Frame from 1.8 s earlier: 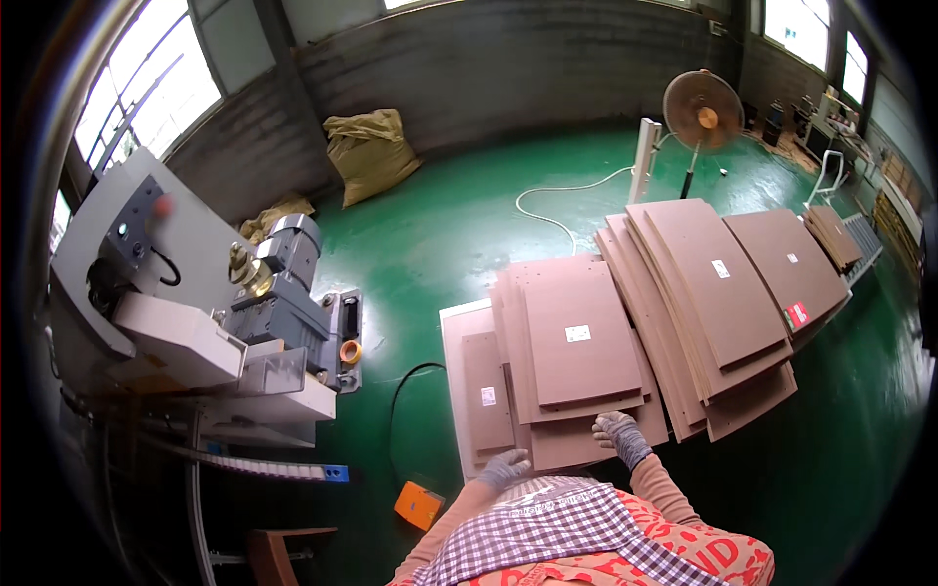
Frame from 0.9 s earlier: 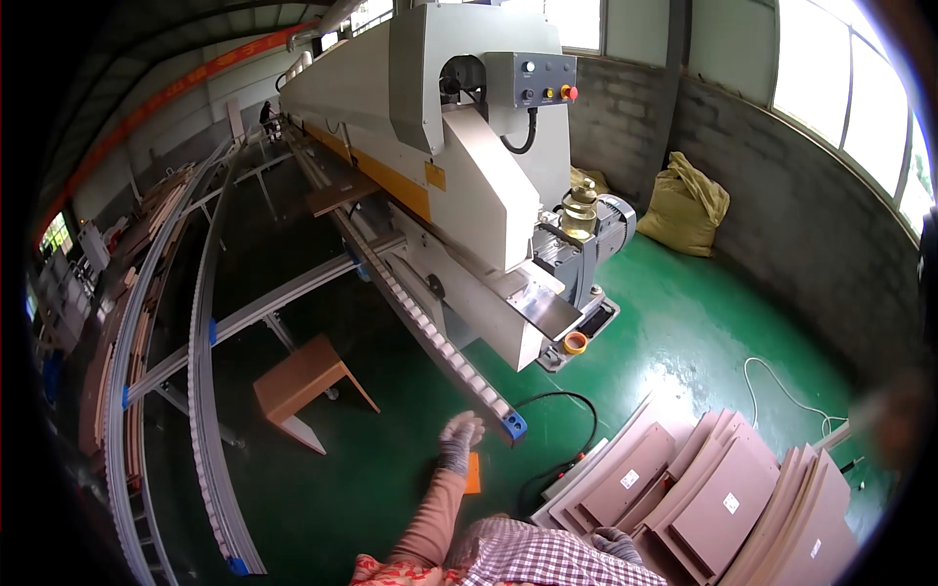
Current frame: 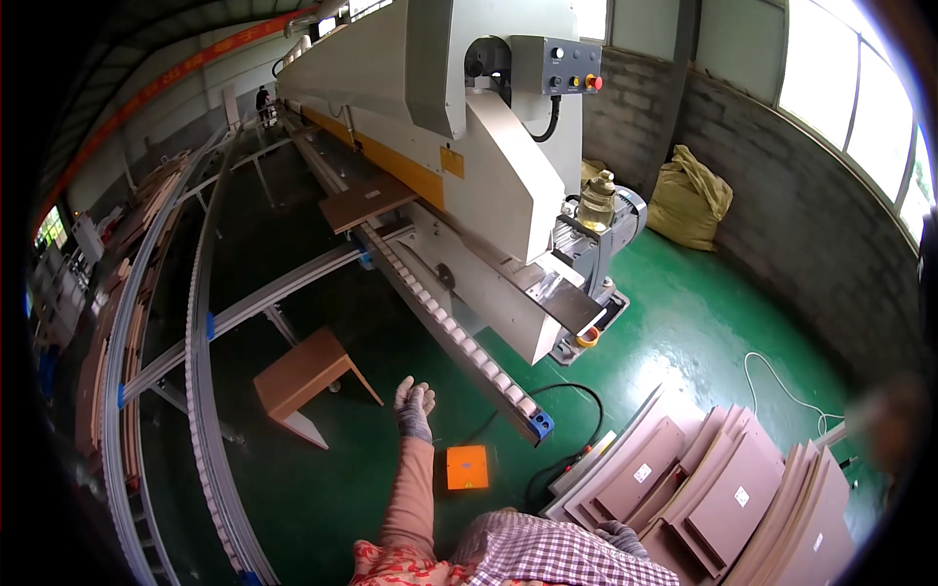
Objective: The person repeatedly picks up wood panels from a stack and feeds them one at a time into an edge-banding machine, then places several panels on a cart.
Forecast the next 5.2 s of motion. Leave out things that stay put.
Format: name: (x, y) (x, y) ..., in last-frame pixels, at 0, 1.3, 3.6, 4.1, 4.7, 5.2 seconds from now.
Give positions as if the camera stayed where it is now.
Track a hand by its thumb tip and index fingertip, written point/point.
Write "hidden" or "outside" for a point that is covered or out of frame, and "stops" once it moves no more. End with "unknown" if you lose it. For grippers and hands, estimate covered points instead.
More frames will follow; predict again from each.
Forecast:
brown wood panel with white label: (366, 202) (409, 256) (742, 506) (740, 498) stops
left hand: (416, 387)/(411, 377) (368, 294)/(362, 287) (594, 522)/(596, 508) (536, 493)/(532, 480) (435, 424)/(437, 414) (418, 375)/(422, 368)
right hand: (597, 531)/(598, 529) (580, 523)/(585, 519) (670, 554)/(708, 528) (684, 526)/(705, 508) (638, 517)/(640, 512) (636, 516)/(637, 513)

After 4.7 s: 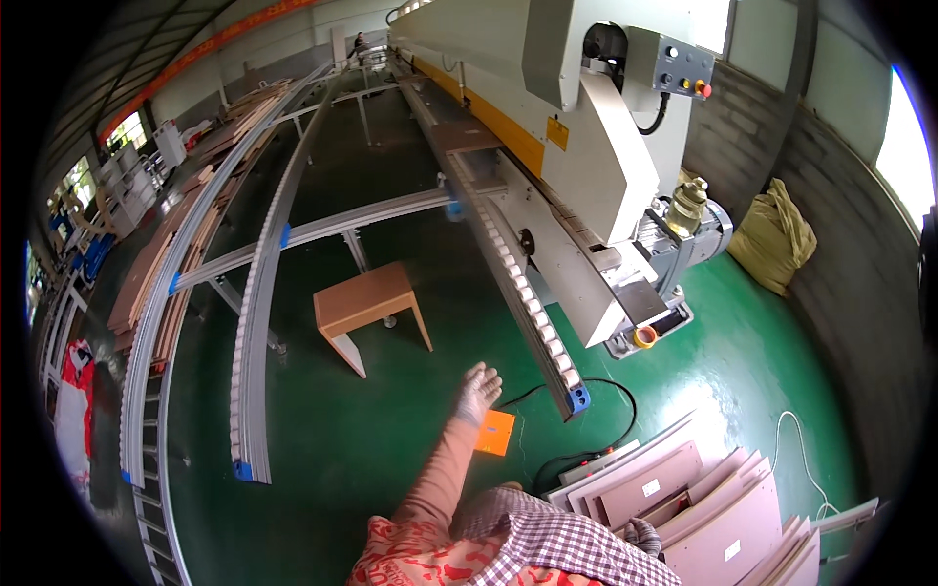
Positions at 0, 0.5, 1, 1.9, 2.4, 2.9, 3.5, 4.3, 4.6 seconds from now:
brown wood panel with white label: (463, 138) (463, 138) (463, 138) (537, 208) (577, 248) (677, 408) (711, 555) (728, 538) (733, 540)
left hand: (479, 372)/(484, 364) (478, 321)/(483, 316) (491, 299)/(486, 297) (509, 264)/(491, 273) (533, 298)/(519, 293) (541, 357)/(533, 349) (668, 506)/(677, 497) (587, 497)/(591, 493) (541, 464)/(548, 461)
right hand: (631, 528)/(635, 523) (630, 526)/(632, 523) (626, 516)/(627, 511) (646, 438)/(640, 431) (602, 303)/(593, 300) (663, 454)/(654, 445) outside (697, 561)/(720, 558) (690, 532)/(710, 528)

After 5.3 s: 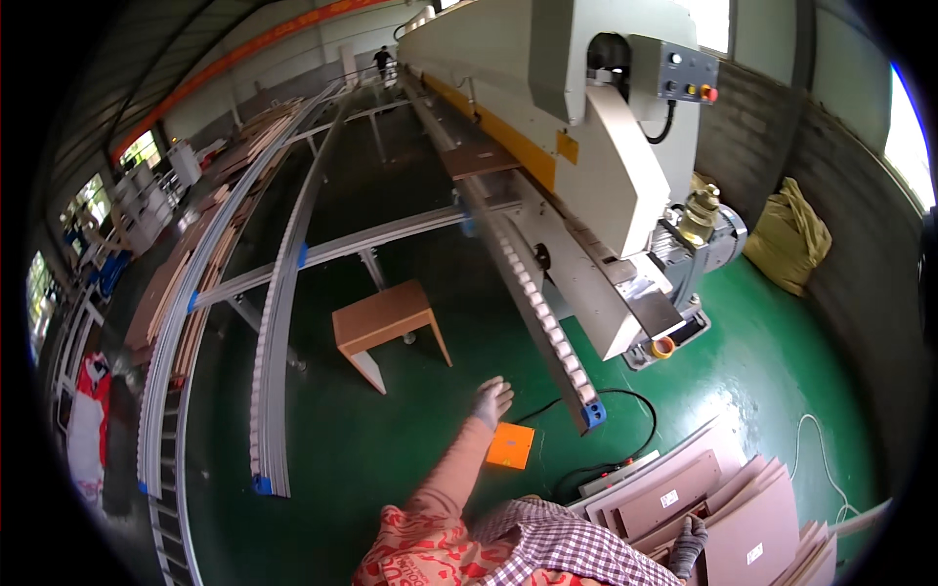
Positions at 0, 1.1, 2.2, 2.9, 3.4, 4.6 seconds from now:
brown wood panel with white label: (478, 160) (478, 160) (603, 329) (763, 581) (765, 570) (754, 548)
left hand: (497, 384)/(499, 378) (485, 284)/(477, 287) (541, 363)/(540, 358) (705, 540)/(711, 534) (677, 559)/(699, 535) (569, 509)/(570, 498)
right hand: (688, 518)/(687, 515) (646, 513)/(646, 510) (635, 521)/(633, 514) outside/(712, 581) outside (700, 517)/(700, 513)

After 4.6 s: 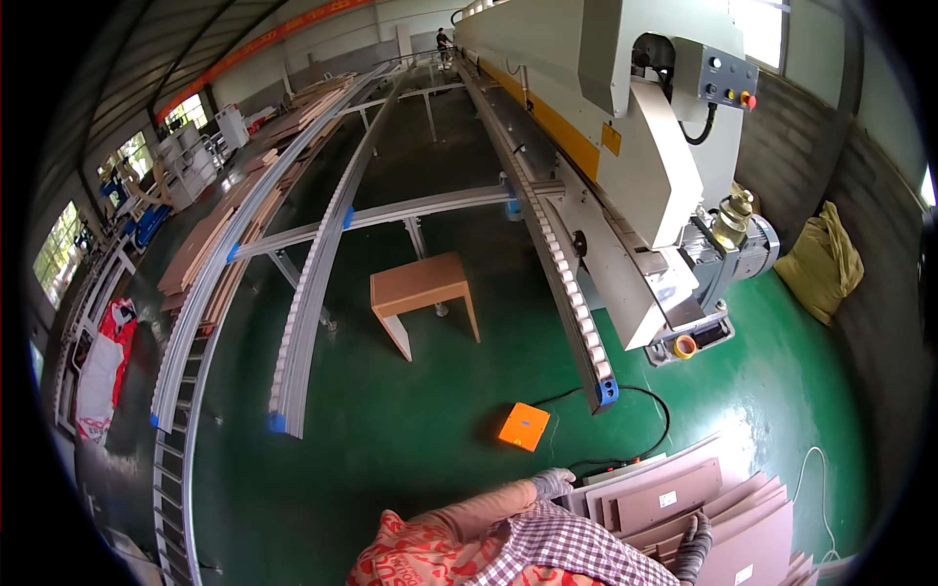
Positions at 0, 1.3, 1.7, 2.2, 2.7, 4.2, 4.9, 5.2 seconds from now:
left hand: (570, 488)/(574, 479) (535, 426)/(537, 419) (526, 428)/(529, 421) (557, 431)/(561, 424) (538, 478)/(541, 470) (598, 463)/(597, 464) (605, 468)/(604, 468) (605, 474)/(605, 473)
right hand: (695, 520)/(696, 517) (663, 506)/(665, 505) (675, 512)/(682, 510) (692, 569)/(709, 573) (692, 568)/(712, 570) (685, 566)/(703, 568) (663, 569)/(673, 569) (654, 573)/(665, 571)

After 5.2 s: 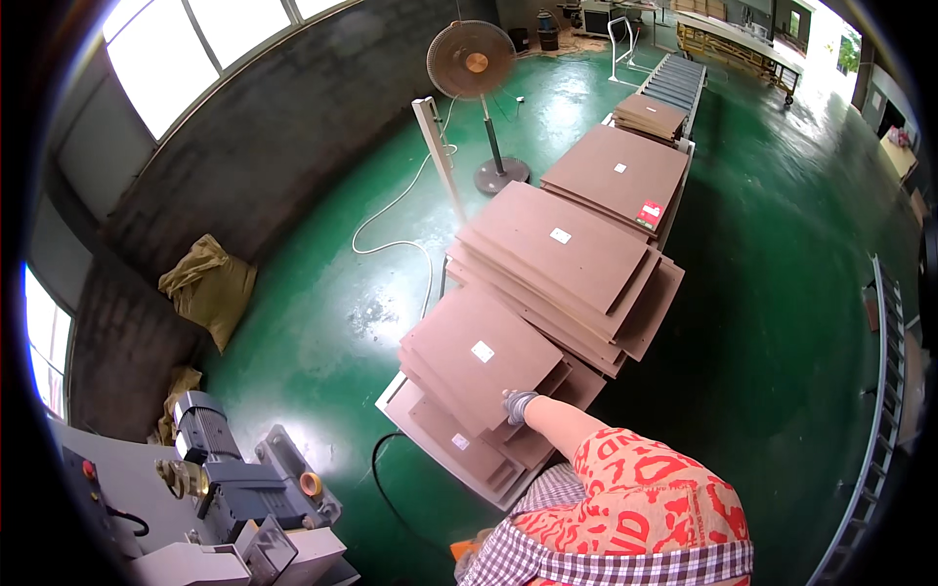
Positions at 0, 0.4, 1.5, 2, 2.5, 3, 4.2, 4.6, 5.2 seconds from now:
brown wood panel with white label: hidden outside outside (323, 537) (473, 350) (502, 356) stops
left hand: (465, 534)/(464, 528) (496, 544)/(494, 539) outside (368, 585)/(367, 580) (474, 407)/(467, 408) (508, 418)/(515, 427) outside outside outside
right hand: (514, 414)/(507, 401) (516, 422)/(511, 402) (527, 412)/(521, 389) (521, 422)/(512, 401) (585, 418)/(581, 404) (623, 429)/(624, 423) (518, 412)/(509, 392) (511, 406)/(507, 401) (508, 449)/(503, 444)

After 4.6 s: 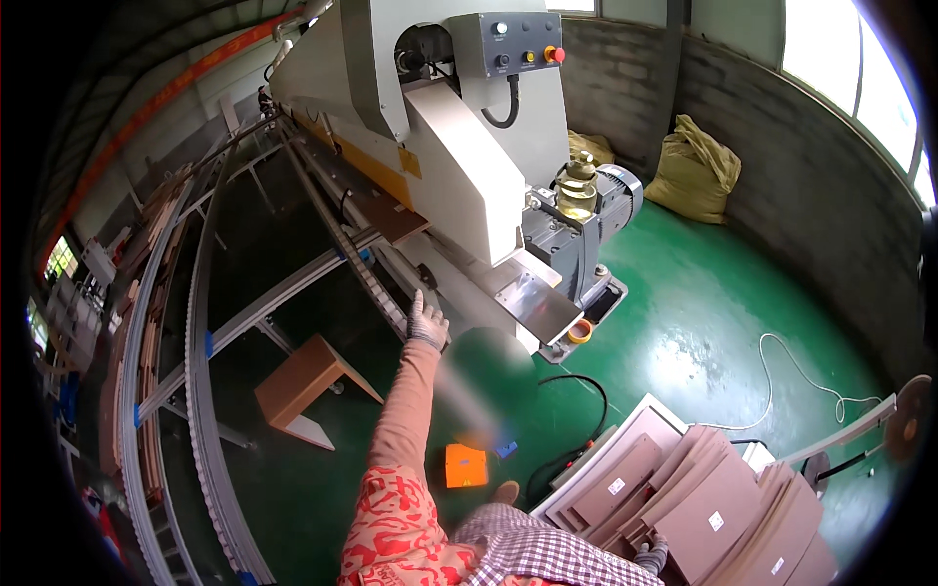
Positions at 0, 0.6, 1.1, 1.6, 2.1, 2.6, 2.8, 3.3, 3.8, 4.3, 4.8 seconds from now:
small brown wood panel with white label: (391, 214) (422, 240) (498, 301) (735, 512) (730, 523) (733, 534) (730, 529) (741, 537) hidden hidden hidden
left hand: (414, 291)/(431, 300) (405, 280)/(412, 291) (452, 307)/(453, 312) (632, 501)/(640, 485) (663, 504)/(668, 483) (676, 540)/(680, 520) (668, 540)/(675, 518) outside/(749, 567) outside stops
right hand: (656, 541)/(659, 535) (621, 543)/(625, 537) (604, 553)/(607, 549) (618, 585)/(621, 580) outside outside outside unknown

